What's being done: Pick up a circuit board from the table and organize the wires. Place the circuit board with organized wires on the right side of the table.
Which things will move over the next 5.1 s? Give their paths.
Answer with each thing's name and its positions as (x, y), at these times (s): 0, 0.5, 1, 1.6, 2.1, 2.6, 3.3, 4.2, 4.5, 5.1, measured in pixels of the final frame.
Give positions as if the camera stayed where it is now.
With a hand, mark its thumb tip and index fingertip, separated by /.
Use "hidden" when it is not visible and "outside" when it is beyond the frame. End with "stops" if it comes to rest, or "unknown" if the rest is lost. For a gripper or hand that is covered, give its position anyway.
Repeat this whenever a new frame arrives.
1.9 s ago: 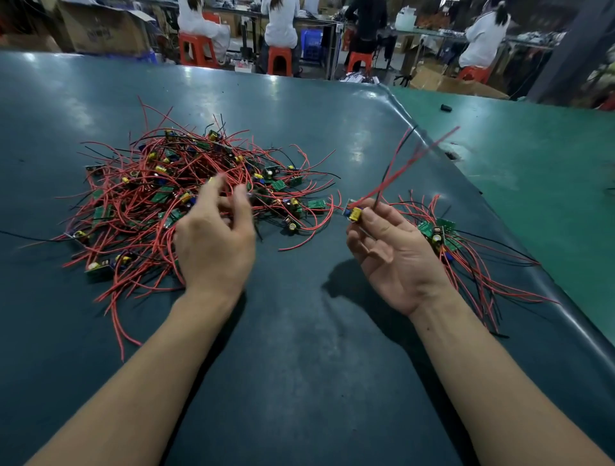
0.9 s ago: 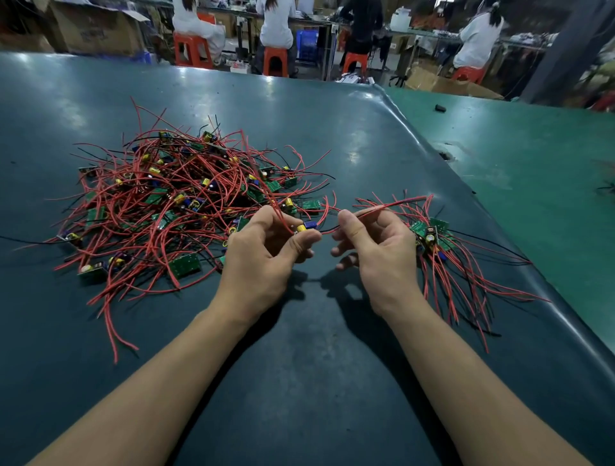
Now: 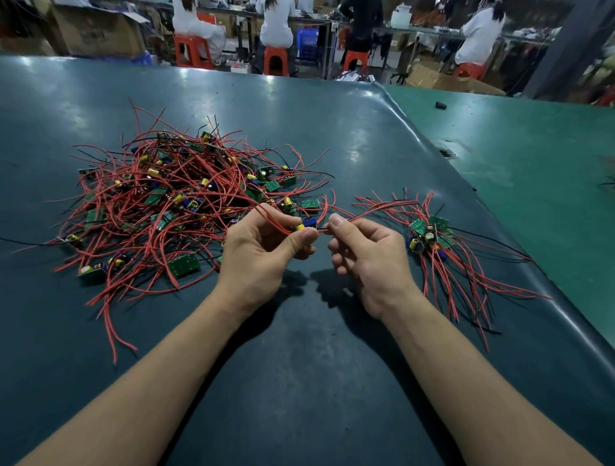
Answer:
small circuit board with red and black wires: (307, 224) (297, 213) (303, 220) (318, 229) (298, 218) (310, 224) (316, 235) (304, 229) (310, 227) (320, 241)
left hand: (315, 235)/(298, 226) (302, 221)/(291, 218) (310, 230)/(295, 222) (325, 238)/(307, 237) (300, 218)/(284, 229) (306, 225)/(287, 235) (322, 235)/(300, 243) (324, 246)/(308, 218) (320, 235)/(311, 211) (327, 247)/(317, 229)
right hand: (330, 217)/(330, 233) (397, 194)/(390, 202) (313, 224)/(309, 236) (364, 206)/(364, 212) (399, 192)/(400, 205) (327, 224)/(318, 222) (353, 213)/(339, 213) (320, 222)/(312, 210) (333, 213)/(330, 213) (413, 192)/(416, 209)

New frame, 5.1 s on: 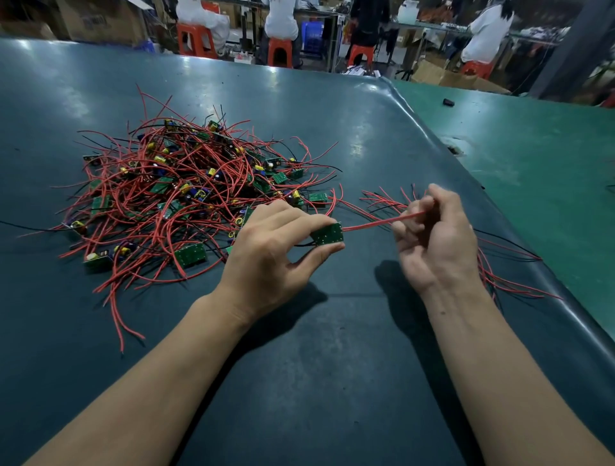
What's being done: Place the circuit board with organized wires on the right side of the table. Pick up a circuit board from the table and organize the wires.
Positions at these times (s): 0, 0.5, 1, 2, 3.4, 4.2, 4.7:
small circuit board with red and black wires: (327, 233) (316, 211) (362, 217) (460, 231) stops
small circuit board with red and black wires: hidden hidden hidden (324, 214) (319, 216) (309, 213) (299, 200)
left hand: (336, 240)/(326, 221) (315, 215)/(306, 185) (292, 206)/(287, 180) (318, 222)/(319, 203) (313, 221)/(316, 211) (297, 215)/(311, 213) (288, 204)/(297, 206)
right hand: (423, 186)/(427, 203) (313, 239)/(301, 225) (448, 197)/(428, 201) (334, 210)/(324, 206) (335, 211)/(328, 220) (394, 196)/(378, 199) (416, 176)/(369, 187)

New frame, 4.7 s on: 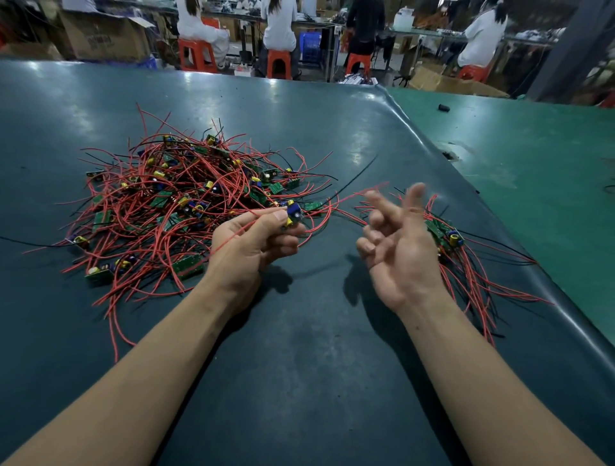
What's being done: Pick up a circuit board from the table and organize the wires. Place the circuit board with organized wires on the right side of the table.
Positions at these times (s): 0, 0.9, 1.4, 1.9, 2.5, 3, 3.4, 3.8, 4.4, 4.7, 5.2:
small circuit board with red and black wires: (293, 212) (289, 211) (350, 192) (310, 216) (304, 227) (298, 221) (306, 226) (313, 231) (297, 218) (280, 198) (311, 213)
left hand: (283, 216)/(291, 218) (281, 207)/(275, 207) (316, 229)/(321, 232) (303, 216)/(310, 226) (302, 218)/(299, 242) (289, 215)/(288, 235) (299, 216)/(296, 239) (307, 222)/(302, 248) (290, 210)/(290, 233) (269, 196)/(274, 201) (306, 222)/(306, 219)
right hand: (406, 187)/(361, 197) (362, 208)/(364, 191) (357, 202)/(354, 193) (330, 212)/(329, 225) (348, 204)/(331, 206) (380, 198)/(370, 215) (317, 227)/(305, 228) (333, 215)/(327, 220) (392, 197)/(381, 210) (382, 198)/(367, 216) (317, 226)/(318, 220)

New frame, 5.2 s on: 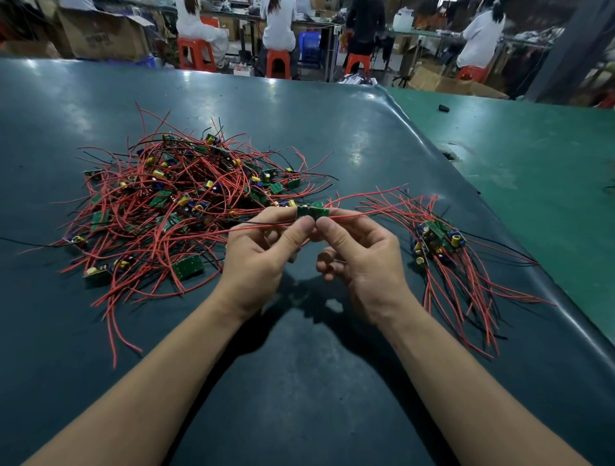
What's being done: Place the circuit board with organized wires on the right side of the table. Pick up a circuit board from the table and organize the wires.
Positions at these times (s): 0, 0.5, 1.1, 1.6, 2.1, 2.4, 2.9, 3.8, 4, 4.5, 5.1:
small circuit board with red and black wires: (313, 213) (421, 210) (431, 231) stops
small circuit board with red and black wires: hidden hidden hidden (253, 255) (263, 254) (264, 256) (331, 241) (317, 230) (313, 223) (308, 248) (315, 264)
left hand: (308, 223)/(307, 219) (296, 211)/(309, 222) (250, 231)/(242, 229) (265, 253)/(253, 243) (274, 238)/(277, 222) (281, 259)/(255, 249) (323, 247)/(325, 236) (320, 238)/(315, 225) (298, 216)/(298, 213) (309, 225)/(317, 234) (318, 253)/(326, 249)
right hand: (319, 226)/(320, 220) (410, 210)/(412, 216) (374, 234)/(383, 224) (371, 236)/(375, 225) (308, 241)/(302, 237) (324, 234)/(316, 231) (329, 215)/(314, 227) (322, 231)/(328, 224) (335, 224)/(333, 219) (318, 229)/(310, 220) (328, 223)/(325, 231)

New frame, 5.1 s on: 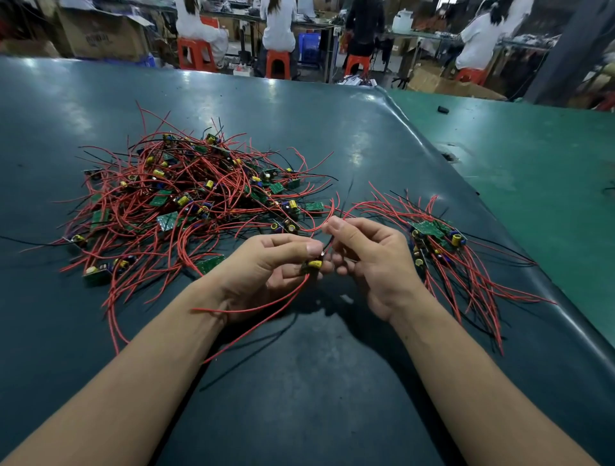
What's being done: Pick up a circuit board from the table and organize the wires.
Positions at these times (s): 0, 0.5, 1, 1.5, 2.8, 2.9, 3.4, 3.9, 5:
small circuit board with red and black wires: (314, 263) (317, 274) (320, 283) (319, 287) (306, 287) (311, 263) (303, 224) (312, 227) (306, 225)
left hand: (317, 252)/(325, 249) (320, 263)/(328, 262) (332, 277)/(334, 271) (323, 278)/(332, 276) (322, 276)/(323, 270) (314, 256)/(325, 242) (295, 216)/(291, 212) (299, 218)/(309, 217) (318, 239)/(308, 222)
right hand: (328, 222)/(324, 230) (363, 206)/(354, 204) (367, 208)/(363, 210) (382, 199)/(382, 201) (398, 198)/(380, 203) (397, 200)/(383, 203) (304, 255)/(310, 200) (321, 222)/(314, 224) (386, 206)/(374, 216)

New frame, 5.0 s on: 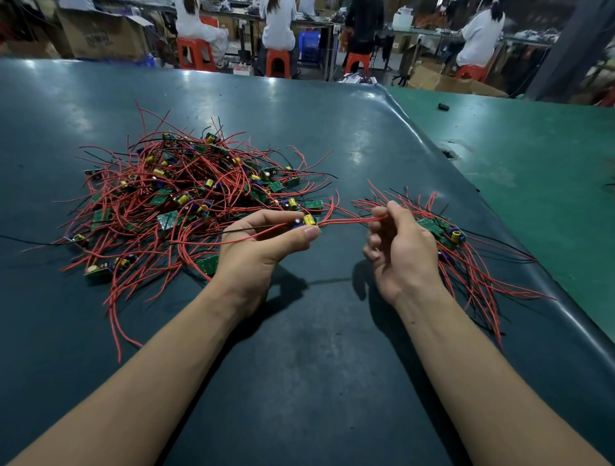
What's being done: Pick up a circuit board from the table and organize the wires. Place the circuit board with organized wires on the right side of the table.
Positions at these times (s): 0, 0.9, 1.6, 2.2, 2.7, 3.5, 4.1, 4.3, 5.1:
small circuit board with red and black wires: (306, 222) (305, 222) (347, 207) hidden hidden (408, 234) stops
small circuit board with red and black wires: (277, 225) (277, 225) (277, 225) (277, 225) (277, 225) (281, 232) (327, 227) (375, 205) (314, 230)
left hand: (317, 237)/(307, 219) (315, 236)/(305, 220) (273, 195)/(298, 207) (253, 231)/(241, 221) (265, 232)/(271, 219) (281, 235)/(277, 238) (311, 239)/(309, 240) (251, 192)/(273, 222) (323, 240)/(315, 223)
right hand: (386, 203)/(373, 213) (329, 218)/(319, 218) (358, 202)/(343, 212) (396, 203)/(380, 219) (380, 203)/(362, 221) (330, 222)/(327, 235) (324, 232)/(321, 213) (362, 207)/(372, 197) (332, 222)/(321, 223)

